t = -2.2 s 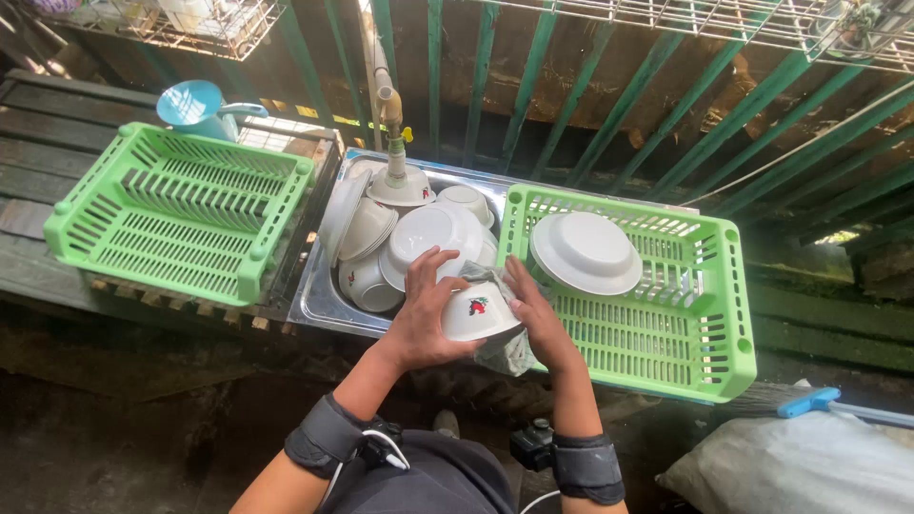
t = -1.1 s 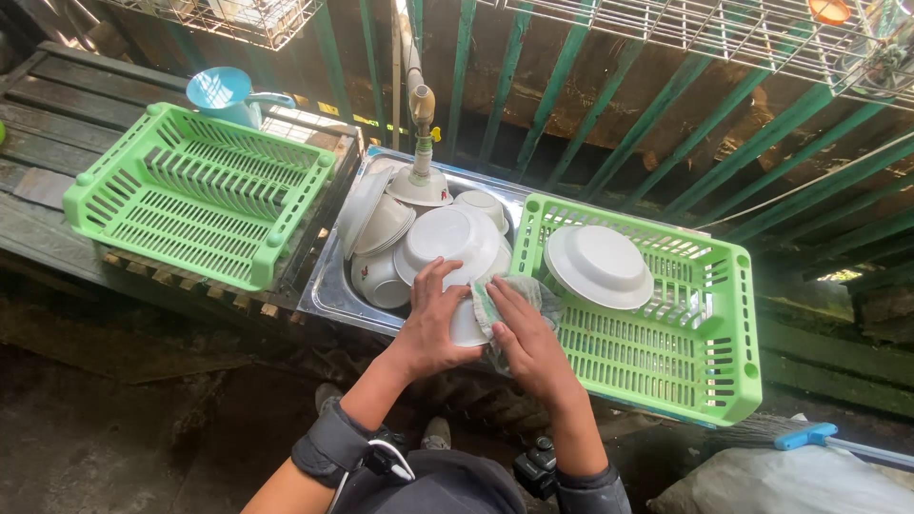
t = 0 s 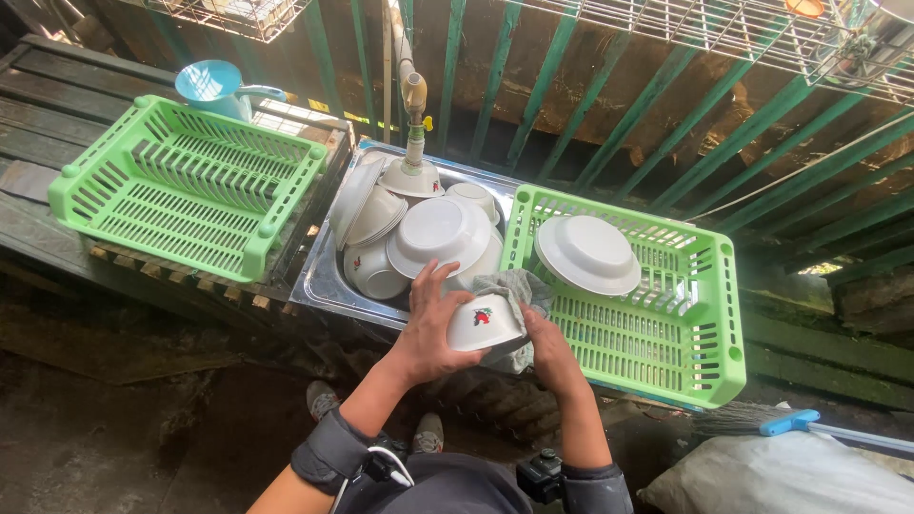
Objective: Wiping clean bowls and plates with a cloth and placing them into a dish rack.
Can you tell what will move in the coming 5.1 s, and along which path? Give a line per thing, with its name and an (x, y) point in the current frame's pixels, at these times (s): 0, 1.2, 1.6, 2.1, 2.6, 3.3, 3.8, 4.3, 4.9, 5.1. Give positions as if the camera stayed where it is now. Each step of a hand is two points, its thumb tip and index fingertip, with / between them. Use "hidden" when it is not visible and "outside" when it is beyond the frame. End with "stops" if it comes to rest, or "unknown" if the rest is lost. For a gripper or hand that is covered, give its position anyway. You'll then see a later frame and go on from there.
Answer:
white bowl with rooster print: (486, 323) (486, 324) (492, 319) (475, 296) (401, 250) (270, 195) (278, 206) (341, 227) (331, 235) (321, 233)
grey-green checked cloth: (517, 307) (521, 313) (525, 324) (519, 302) (436, 244) (271, 177) (279, 196) (357, 238) (359, 247) (348, 244)
left hand: (481, 353)/(472, 300) (473, 350)/(469, 304) (479, 351)/(474, 299) (473, 324)/(473, 274) (416, 272)/(399, 227) (271, 217)/(272, 175) (275, 229)/(279, 190) (333, 250)/(329, 207) (333, 256)/(313, 216) (322, 258)/(304, 215)
right hand: (530, 313)/(510, 303) (548, 328)/(516, 303) (545, 333)/(531, 291) (537, 309)/(510, 269) (451, 249)/(435, 211) (272, 176)/(292, 149) (284, 193)/(302, 171) (376, 220)/(377, 201) (377, 224)/(369, 202) (367, 222)/(360, 199)

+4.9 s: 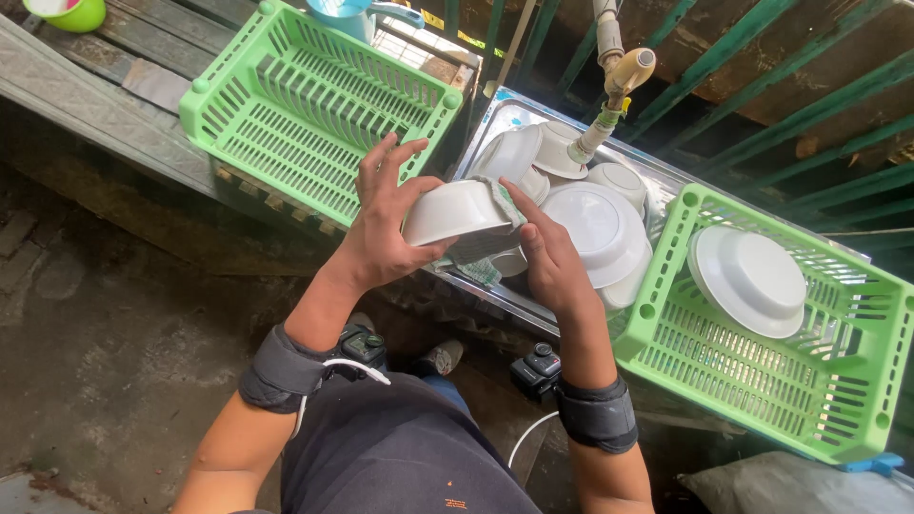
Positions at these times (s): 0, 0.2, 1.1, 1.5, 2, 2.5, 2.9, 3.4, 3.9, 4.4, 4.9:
white bowl with rooster print: (456, 216) (446, 212) (259, 126) (271, 126) (175, 43) (296, 147) (296, 158) (289, 161) (289, 152) (324, 155) (299, 137)
grey-green checked cloth: (491, 240) (482, 237) (182, 92) (251, 128) (103, 5) (275, 138) (307, 157) (305, 148) (322, 163) (328, 171) (277, 123)
left hand: (455, 241)/(439, 190) (444, 241)/(430, 188) (270, 159)/(272, 100) (256, 148)/(263, 103) (176, 73)/(167, 9) (303, 169)/(303, 133) (293, 179)/(297, 147) (291, 183)/(294, 151) (283, 172)/(288, 137) (299, 182)/(313, 136) (298, 172)/(307, 112)
right hand: (527, 224)/(504, 184) (520, 223)/(497, 180) (218, 118)/(270, 82) (290, 130)/(314, 105) (142, 32)/outside (291, 145)/(314, 122) (321, 173)/(335, 161) (311, 174)/(322, 155) (342, 183)/(347, 173) (364, 180)/(355, 139) (300, 137)/(326, 96)

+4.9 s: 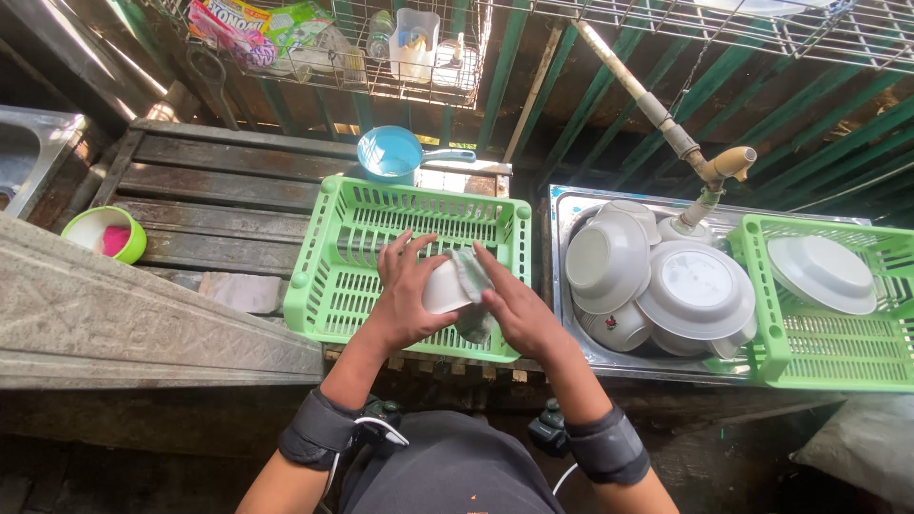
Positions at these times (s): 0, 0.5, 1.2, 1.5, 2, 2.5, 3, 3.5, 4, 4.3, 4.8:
white bowl with rooster print: (446, 287) (443, 303) (432, 310) (437, 308) (454, 321) (460, 311) (468, 243) (475, 228) stops
grey-green checked cloth: (473, 290) (463, 293) (465, 324) (449, 303) stops
left hand: (457, 319)/(446, 261) (457, 331)/(444, 281) (433, 340)/(412, 292) (434, 342)/(425, 284) (440, 356)/(455, 296) (459, 343)/(451, 290) (478, 266)/(448, 229) (467, 263)/(468, 219) (458, 275)/(457, 224) (454, 285)/(440, 248) (437, 329)/(437, 298)
right hand: (484, 292)/(480, 246) (464, 306)/(455, 267) (472, 308)/(476, 267) (472, 327)/(459, 269) (476, 351)/(459, 286) (479, 341)/(474, 275) (498, 276)/(506, 225) (494, 260)/(498, 212) (489, 285)/(495, 236) (490, 313)/(502, 259) (486, 357)/(512, 306)

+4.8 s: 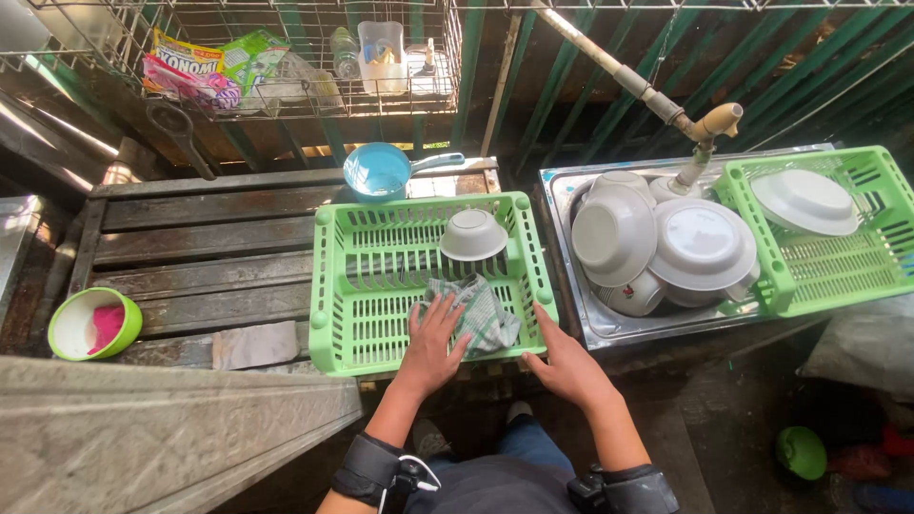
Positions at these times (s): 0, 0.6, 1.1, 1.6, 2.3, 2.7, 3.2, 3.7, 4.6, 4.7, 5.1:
white ceramic bowl: (621, 188) (621, 188) (621, 188) (621, 188) (621, 188) (621, 188) (621, 188) (621, 191) (679, 177) (695, 181) (746, 208)
left hand: (468, 338)/(460, 307) (506, 322)/(500, 296) (586, 260)/(564, 237) (620, 239)/(583, 207) (625, 246)/(592, 202) (624, 245)/(592, 203) (626, 242)/(595, 202) (624, 242)/(595, 202) (627, 242)/(590, 206) (627, 243)/(590, 208) (629, 256)/(593, 216)
right hand: (524, 356)/(538, 300) (583, 330)/(583, 274) (710, 288)/(715, 239) (716, 244)/(711, 191) (686, 218)/(677, 180) (672, 200)/(666, 162) (641, 220)/(610, 176) (632, 221)/(609, 183) (688, 213)/(670, 165) (700, 217)/(686, 167) (755, 249)/(741, 194)

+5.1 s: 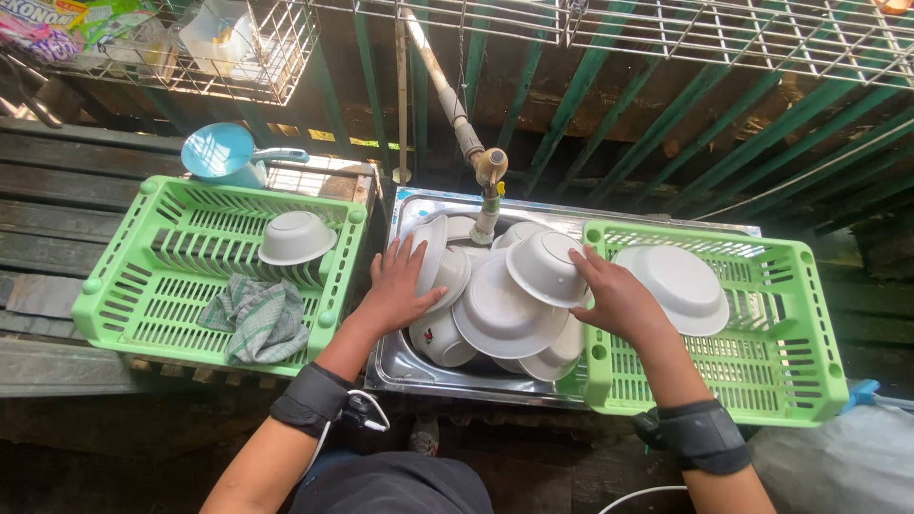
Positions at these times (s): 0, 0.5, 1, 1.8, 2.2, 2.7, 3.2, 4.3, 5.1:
grey-green checked cloth: (257, 318) (257, 318) (257, 318) (257, 318) (306, 311) (241, 294) (154, 296) (149, 289) (140, 284)
white ceramic bowl: (548, 267) (512, 323) (315, 340) (139, 308) (132, 321) (165, 327) (140, 326) (133, 298) (117, 316)
left hand: (444, 292)/(422, 241) (423, 326)/(402, 269) (330, 402)/(343, 302) (187, 352)/(179, 294) (183, 359)/(175, 301) (211, 363)/(201, 308) (206, 342)/(183, 303) (196, 309)/(177, 287) (194, 338)/(166, 292)
right hand: (576, 316)/(570, 251) (545, 375)/(539, 303) (396, 385)/(361, 312) (288, 348)/(304, 291) (322, 347)/(311, 330) (291, 313)/(283, 279) (190, 355)/(163, 328) (166, 355)/(147, 316) (181, 327)/(186, 300)

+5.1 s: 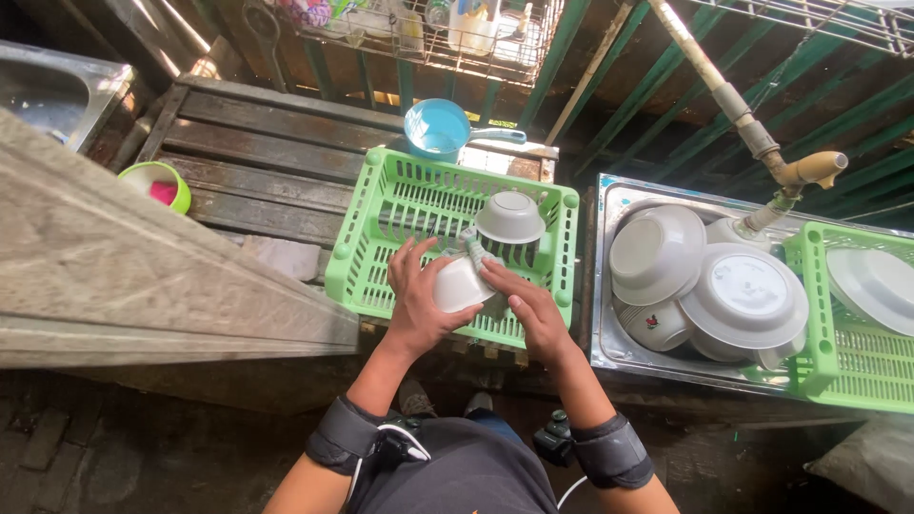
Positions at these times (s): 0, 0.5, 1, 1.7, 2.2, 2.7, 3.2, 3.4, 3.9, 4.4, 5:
grey-green checked cloth: (477, 254) (531, 279) (510, 281) (510, 282) (519, 295) (511, 289) (491, 291) (499, 288) (491, 289) (480, 281) (494, 280)
white ceramic bowl: (461, 284) (501, 295) (492, 286) (493, 294) (492, 294) (478, 303) (464, 310) (470, 314) (454, 310) (449, 303) (477, 308)
left hand: (480, 310)/(451, 262) (518, 333)/(498, 273) (530, 320)/(500, 257) (513, 329)/(498, 276) (515, 336)/(500, 275) (494, 336)/(470, 282) (478, 339)/(461, 288) (478, 345)/(465, 291) (467, 342)/(451, 286) (459, 335)/(441, 281) (490, 331)/(480, 278)
right hand: (510, 299)/(486, 271) (538, 289)/(549, 232) (526, 306)/(507, 268) (499, 319)/(509, 250) (511, 313)/(513, 245) (511, 288)/(495, 278) (486, 307)/(487, 276) (496, 307)/(501, 284) (484, 295)/(476, 271) (474, 290)/(465, 269) (495, 309)/(494, 264)

